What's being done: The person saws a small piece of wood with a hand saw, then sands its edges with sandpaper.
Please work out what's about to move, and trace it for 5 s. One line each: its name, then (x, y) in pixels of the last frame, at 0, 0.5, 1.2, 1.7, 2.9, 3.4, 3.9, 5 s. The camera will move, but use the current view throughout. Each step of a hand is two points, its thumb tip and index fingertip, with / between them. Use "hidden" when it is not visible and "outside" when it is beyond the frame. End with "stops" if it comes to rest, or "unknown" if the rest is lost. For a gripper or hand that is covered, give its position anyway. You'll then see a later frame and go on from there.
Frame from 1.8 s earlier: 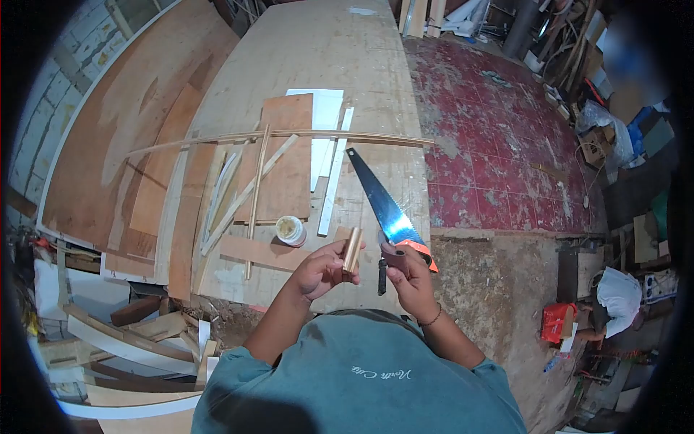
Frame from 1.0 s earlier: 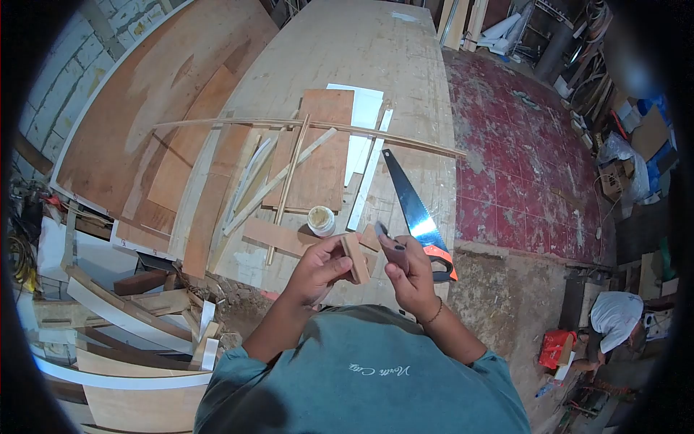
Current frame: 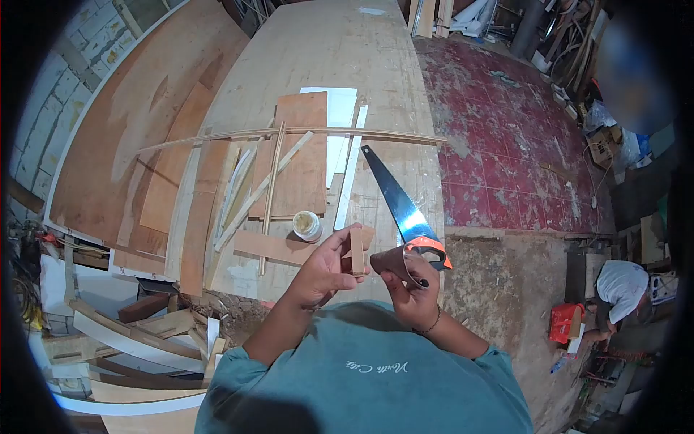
small wooden block: (357, 252) (352, 260) (363, 238) (347, 248) (343, 243) (342, 243) (338, 250) (334, 241)
folded reddish-brown sandpaper: (397, 264) (404, 261) (383, 263) (359, 258) (373, 228) (364, 235) (372, 238) (352, 274)
left hand: (354, 272)/(356, 225) (355, 292)/(346, 229) (358, 265)/(362, 219) (345, 273)/(353, 221) (333, 266)/(334, 238) (326, 264)/(344, 227) (328, 279)/(333, 232) (325, 270)/(328, 223)
right hand: (380, 277)/(390, 262) (390, 270)/(397, 257) (380, 272)/(373, 255) (366, 265)/(355, 244) (365, 251)/(357, 223) (360, 255)/(352, 225) (369, 256)/(358, 233) (357, 273)/(347, 247)

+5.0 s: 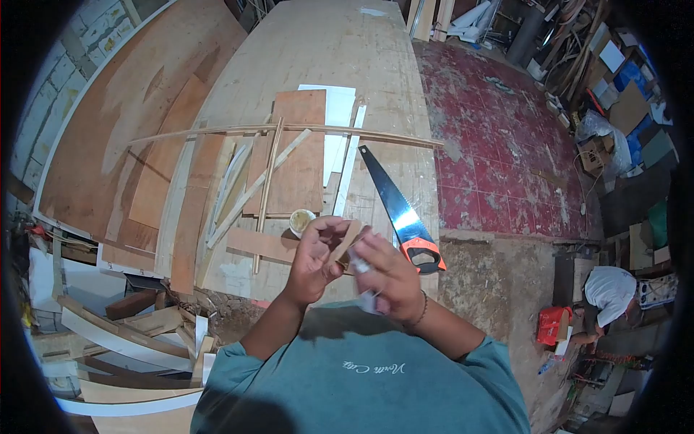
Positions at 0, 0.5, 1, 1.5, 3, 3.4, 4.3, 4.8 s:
small wooden block: (346, 241) (352, 237) (352, 252) (353, 259) (354, 259) (347, 264) (342, 269) (341, 268)
folded reddish-brown sandpaper: (363, 275) (363, 266) (380, 257) (381, 244) (376, 249) (358, 269) (351, 265) (353, 264)
left hand: (339, 270)/(338, 222) (333, 258)/(354, 219) (345, 285)/(352, 225) (345, 291)/(347, 228) (352, 287)/(343, 256) (355, 296)/(334, 249) (349, 289)/(324, 251) (347, 292)/(323, 250)
right hand: (367, 273)/(360, 247) (364, 263)/(357, 240) (372, 259)/(365, 237) (371, 258)/(363, 236) (369, 267)/(368, 238) (368, 286)/(355, 262) (364, 282)/(346, 263) (365, 275)/(350, 254)

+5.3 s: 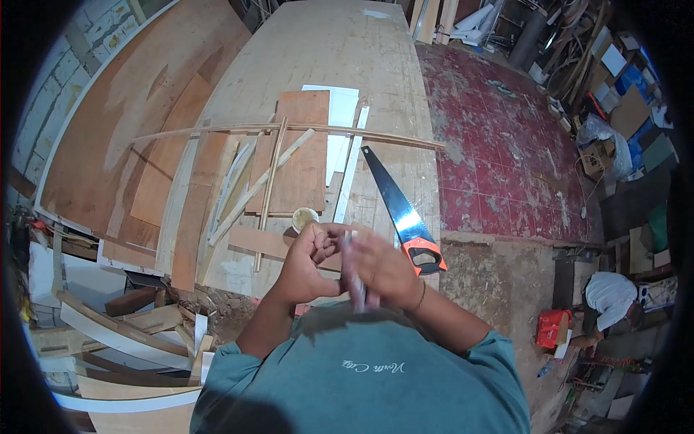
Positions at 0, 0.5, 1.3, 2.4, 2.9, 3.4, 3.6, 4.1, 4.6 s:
small wooden block: (339, 258) (334, 252) (346, 252) (338, 271) (340, 267) (340, 252) (336, 251) (343, 248) (349, 246)
folded reddish-brown sandpaper: (354, 272) (350, 267) (360, 258) (352, 273) (354, 256) (355, 236) (350, 268) (351, 265) (361, 239)
left hand: (351, 287)/(327, 245) (342, 276)/(319, 238) (345, 271)/(344, 234) (347, 289)/(328, 238) (345, 287)/(327, 242) (340, 279)/(323, 239) (335, 270)/(332, 226) (336, 260)/(340, 233) (341, 243)/(341, 231)
right hand: (363, 273)/(350, 255) (357, 273)/(349, 253) (360, 275)/(354, 246) (353, 283)/(343, 260) (347, 283)/(338, 262) (357, 266)/(352, 240) (357, 269)/(349, 246) (344, 283)/(341, 249) (351, 258)/(350, 229)

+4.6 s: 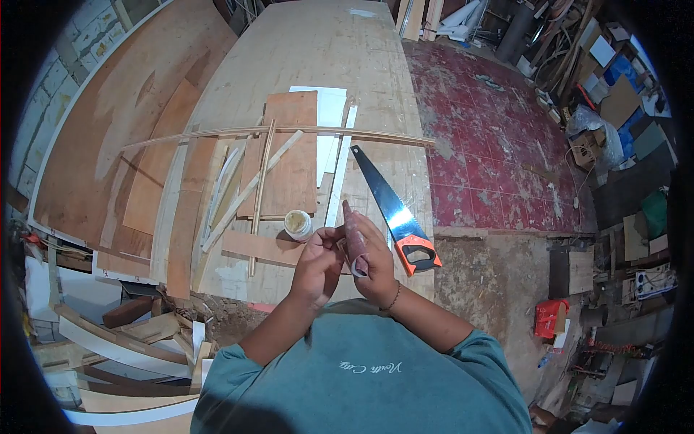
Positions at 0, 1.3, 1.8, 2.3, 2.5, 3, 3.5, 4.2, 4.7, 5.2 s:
small wooden block: (343, 247) (352, 259) (346, 249) (348, 259) (348, 257) (337, 253) (340, 258) (342, 262) (347, 261) (327, 250)
folded reddish-brown sandpaper: (355, 240) (382, 236) (352, 273) (362, 255) (389, 238) (349, 276) (352, 263) (354, 256) (349, 238) (347, 233)
left hand: (334, 245)/(334, 232) (346, 260)/(343, 238) (337, 244)/(340, 232) (351, 278)/(346, 230) (345, 281)/(338, 232) (335, 277)/(323, 232) (341, 280)/(320, 238) (337, 278)/(319, 241) (341, 283)/(317, 245) (313, 260)/(309, 242)
right hand: (345, 259)/(342, 231) (357, 259)/(377, 223) (357, 286)/(359, 266) (365, 278)/(360, 254) (382, 254)/(380, 236) (358, 269)/(342, 253) (356, 265)/(343, 245) (362, 274)/(348, 250) (364, 268)/(343, 246) (360, 259)/(341, 235)

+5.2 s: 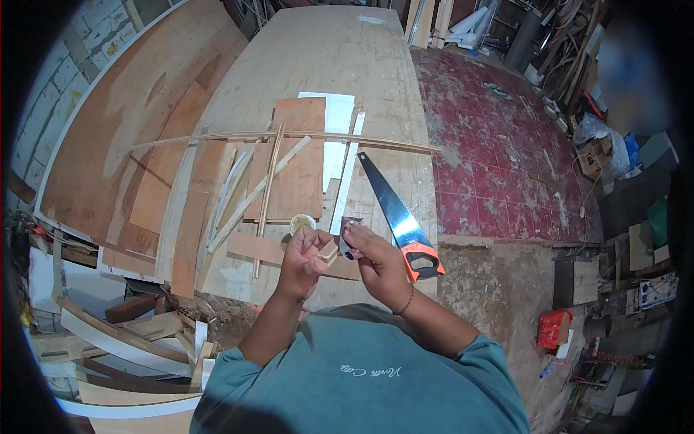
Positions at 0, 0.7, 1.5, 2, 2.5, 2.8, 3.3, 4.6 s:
small wooden block: (329, 253) hidden hidden hidden (325, 246) (342, 253) (345, 263) (356, 261)
folded reddish-brown sandpaper: (349, 238) (331, 259) (339, 258) (332, 267) (373, 228) (371, 237) (384, 246) (373, 240)
left hand: (315, 262)/(312, 246) (320, 250)/(308, 241) (319, 254)/(311, 241) (307, 266)/(307, 245) (305, 269)/(316, 233) (324, 260)/(345, 236) (354, 271)/(355, 257) (370, 275)/(365, 262)
right hand: (361, 263)/(342, 239) (361, 246)/(338, 230) (355, 262)/(337, 245) (356, 264)/(337, 251) (375, 246)/(372, 225) (372, 254)/(367, 234) (368, 268)/(369, 249) (371, 260)/(363, 231)

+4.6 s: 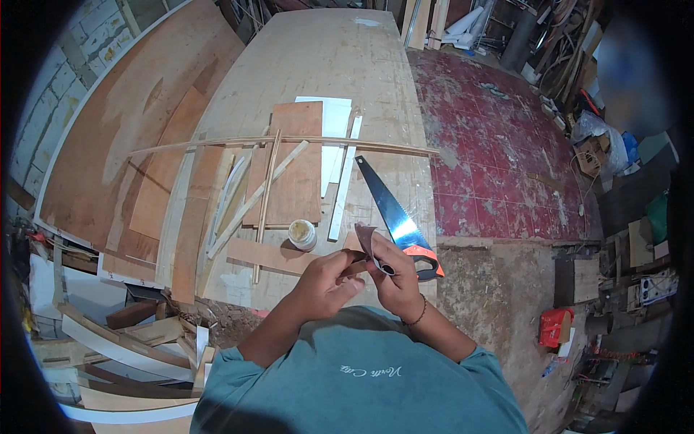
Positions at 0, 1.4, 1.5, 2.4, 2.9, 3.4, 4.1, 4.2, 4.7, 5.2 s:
small wooden block: (354, 267) (360, 254) hidden hidden hidden (368, 249) (324, 246) (328, 254) (334, 250) (338, 249)
folded reddish-brown sandpaper: (371, 246) (371, 237) (367, 242) (381, 237) (378, 226) (398, 237) (372, 239) (347, 256) (367, 238) (351, 232)
left hand: (368, 281)/(363, 268) (359, 263)/(356, 260) (359, 261)/(356, 257) (370, 258)/(367, 252) (369, 248)/(367, 242) (377, 250)/(378, 247) (318, 241)/(334, 250) (323, 241)/(341, 254) (331, 244)/(343, 259) (334, 245)/(343, 259)
right hand: (369, 265)/(361, 237) (366, 261)/(363, 229) (365, 261)/(364, 231) (378, 258)/(376, 234) (374, 245)/(371, 225) (397, 257)/(393, 231) (373, 261)/(363, 240) (361, 270)/(349, 251) (367, 265)/(357, 243) (354, 256)/(343, 239)

